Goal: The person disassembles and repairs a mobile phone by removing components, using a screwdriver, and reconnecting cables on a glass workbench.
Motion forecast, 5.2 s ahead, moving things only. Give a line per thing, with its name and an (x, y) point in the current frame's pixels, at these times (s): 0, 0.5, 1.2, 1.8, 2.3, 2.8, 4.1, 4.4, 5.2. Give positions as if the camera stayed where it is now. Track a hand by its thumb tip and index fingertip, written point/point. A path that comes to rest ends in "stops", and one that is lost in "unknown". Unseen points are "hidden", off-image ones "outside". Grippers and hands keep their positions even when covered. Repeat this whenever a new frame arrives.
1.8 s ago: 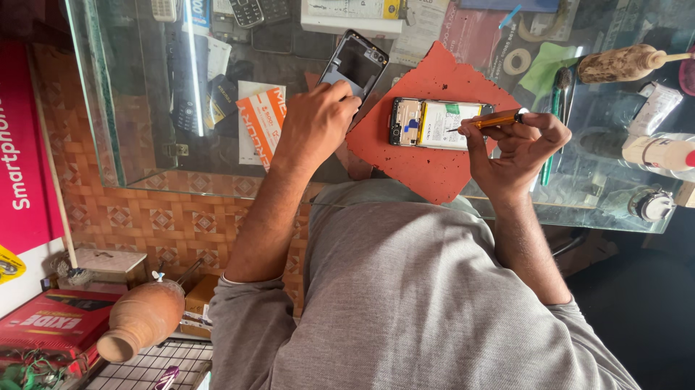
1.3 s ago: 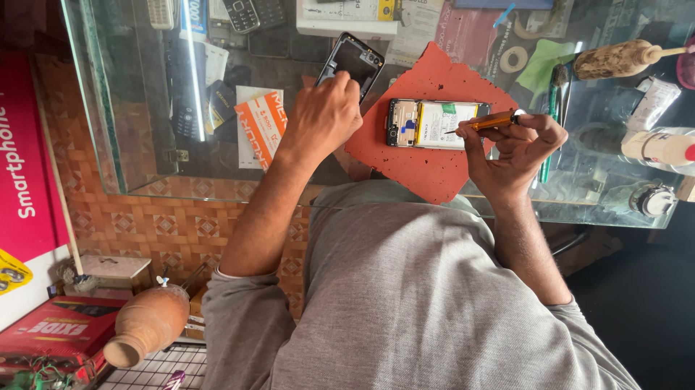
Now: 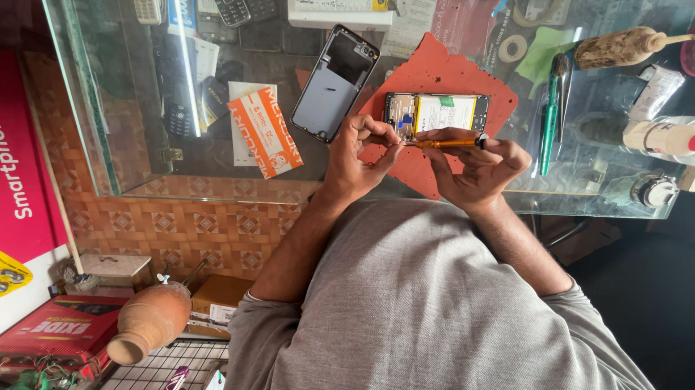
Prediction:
orange precision screwdriver: (447, 142) (434, 148) (406, 99) (406, 97) (398, 99) (396, 99) (404, 98) (429, 92) (463, 96)
left hand: (398, 144)/(378, 127) (400, 145)/(378, 131) (382, 114)/(373, 90) (373, 120)/(369, 94) (330, 93)/(322, 82) (348, 103)/(347, 98) (361, 93)/(356, 91) (364, 103)/(358, 98) (382, 93)/(378, 96)
right hand: (432, 148)/(485, 139) (417, 152)/(458, 152) (407, 111)/(421, 97) (399, 107)/(414, 96) (389, 107)/(404, 94) (389, 111)/(402, 95) (398, 106)/(420, 91) (415, 100)/(452, 86) (440, 105)/(490, 89)

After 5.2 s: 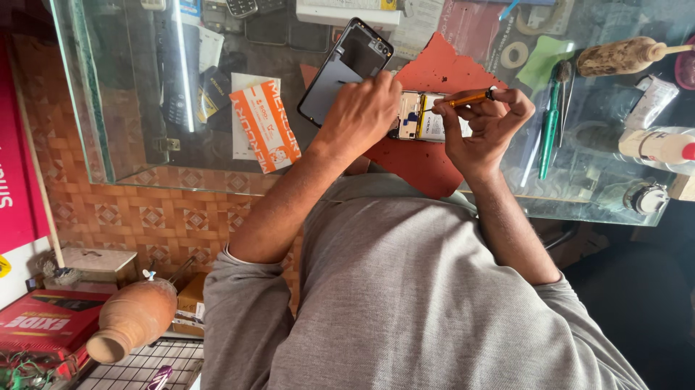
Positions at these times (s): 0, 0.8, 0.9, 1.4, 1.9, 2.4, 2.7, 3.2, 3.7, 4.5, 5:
orange precision screwdriver: (467, 99) (474, 104) (473, 104) (476, 103) (468, 108) (448, 125) (436, 137) (432, 143) (415, 137) (413, 136) (409, 132)
left hand: (386, 92)/(382, 96) (357, 86)/(357, 87) (358, 85)/(358, 83) (336, 90)/(332, 87) (338, 96)/(335, 76) (382, 125)/(366, 112) (397, 139)/(373, 130) (397, 141)/(371, 136) (397, 142)/(378, 123) (352, 117)/(343, 99) (336, 89)/(334, 85)
right hand: (444, 107)/(494, 93) (454, 111)/(502, 97) (453, 112)/(501, 97) (455, 110)/(504, 95) (448, 116)/(494, 102) (434, 129)/(479, 121) (418, 143)/(466, 138) (412, 149)/(458, 150) (412, 145)/(425, 136) (391, 141)/(419, 130) (389, 137)/(414, 121)

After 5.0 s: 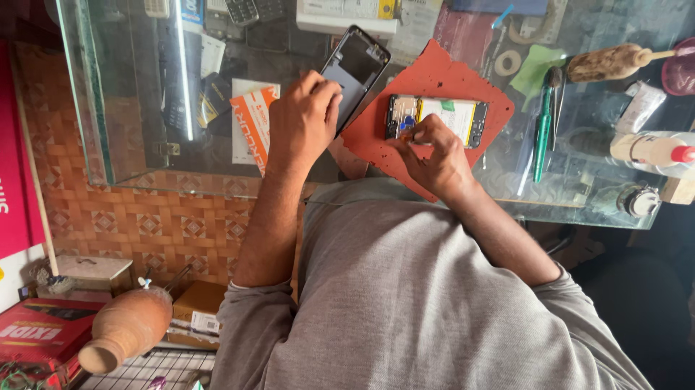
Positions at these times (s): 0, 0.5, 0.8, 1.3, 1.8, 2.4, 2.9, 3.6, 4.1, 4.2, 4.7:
orange precision screwdriver: (409, 138) (410, 139) (412, 138) (408, 140) (445, 122) (429, 137) (410, 124) (406, 123) (406, 125) stops
left hand: (338, 95)/(336, 91) (339, 94)/(332, 95) (337, 96)/(332, 93) (354, 100)/(345, 100) (383, 133)/(374, 122) (394, 140)/(376, 130) (386, 130)/(377, 113) (379, 133)/(376, 112) (380, 131)/(373, 112) (372, 122)/(362, 105) (364, 84)/(369, 74)
right hand: (390, 142)/(415, 126) (393, 143)/(415, 141) (395, 143)/(417, 135) (396, 149)/(414, 139) (429, 131)/(475, 117) (413, 143)/(452, 139) (409, 128)/(421, 121) (407, 127)/(416, 118) (395, 128)/(422, 120) (399, 131)/(420, 123) (393, 135)/(401, 122)

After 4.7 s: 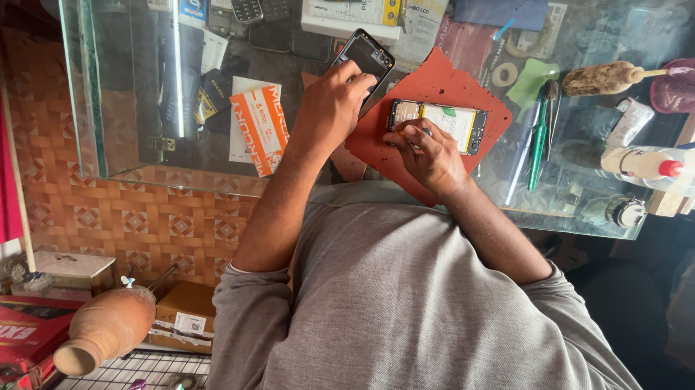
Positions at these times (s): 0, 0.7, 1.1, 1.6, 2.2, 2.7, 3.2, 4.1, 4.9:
orange precision screwdriver: (406, 134) (404, 137) (400, 133) (407, 140) (403, 129) (398, 144) (396, 144) (389, 147) (427, 150)
grey phone back cover: (354, 69) (338, 70) (336, 74) (339, 78) (332, 69) (326, 71) (328, 69) (312, 81) (312, 81)
left hand: (365, 88)/(371, 78) (329, 84)/(338, 68) (342, 90)/(343, 74) (345, 84)/(350, 80) (340, 86)/(347, 79) (336, 90)/(339, 87) (338, 85)/(336, 89) (337, 116)/(330, 113) (383, 149)/(369, 130)
right hand: (391, 139)/(401, 126) (398, 145)/(397, 129) (393, 140)/(396, 122) (389, 141)/(391, 122) (399, 135)/(410, 121) (384, 138)/(404, 118) (387, 148)/(402, 134) (383, 157)/(385, 149) (410, 155)/(457, 151)

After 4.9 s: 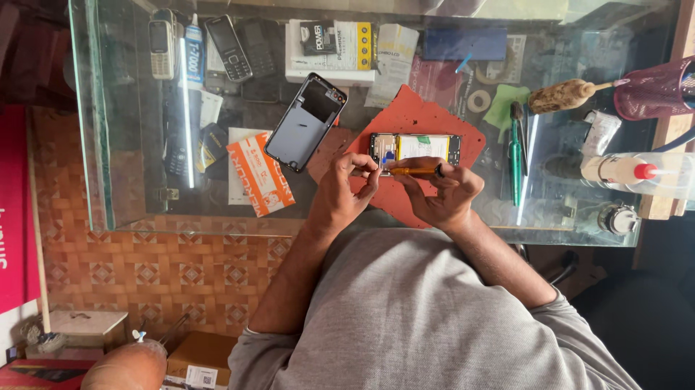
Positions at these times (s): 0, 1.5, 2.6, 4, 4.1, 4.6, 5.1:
orange precision screwdriver: (417, 169) (392, 151) (388, 164) (383, 170) stops
left hand: (378, 173)/(363, 157) (371, 163)/(360, 147) (364, 188)/(354, 170) (335, 119)/(333, 125) (334, 115)/(332, 119) (331, 125)/(325, 121) (342, 145)/(327, 140)
right hand: (402, 176)/(443, 167) (395, 158)/(403, 153) (381, 175)/(390, 161) (378, 177)/(388, 168) (373, 175)/(388, 164) (382, 178)/(391, 169) (379, 183)/(390, 177)

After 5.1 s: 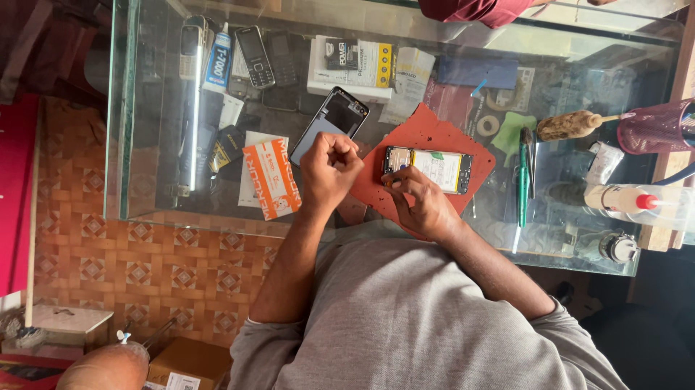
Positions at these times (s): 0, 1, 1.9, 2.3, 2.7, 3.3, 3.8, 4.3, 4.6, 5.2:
orange precision screwdriver: (393, 182) (429, 181) (422, 188) (415, 185) (412, 170) (406, 168) (403, 170) (409, 168) stops
left hand: (355, 154)/(342, 147) (399, 192)/(386, 168) (397, 189)/(382, 168) (397, 189)/(385, 170) (393, 178)/(383, 160) (383, 181)/(384, 160) (383, 182)/(384, 160) (383, 180)/(379, 158) (383, 177)/(375, 154) (390, 166)/(370, 138)
right hand: (388, 192)/(400, 187) (414, 186)/(453, 184) (407, 192)/(443, 187) (410, 190)/(430, 182) (412, 177)/(427, 174) (409, 175)/(418, 167) (409, 176)/(415, 170) (409, 174)/(422, 167) stops

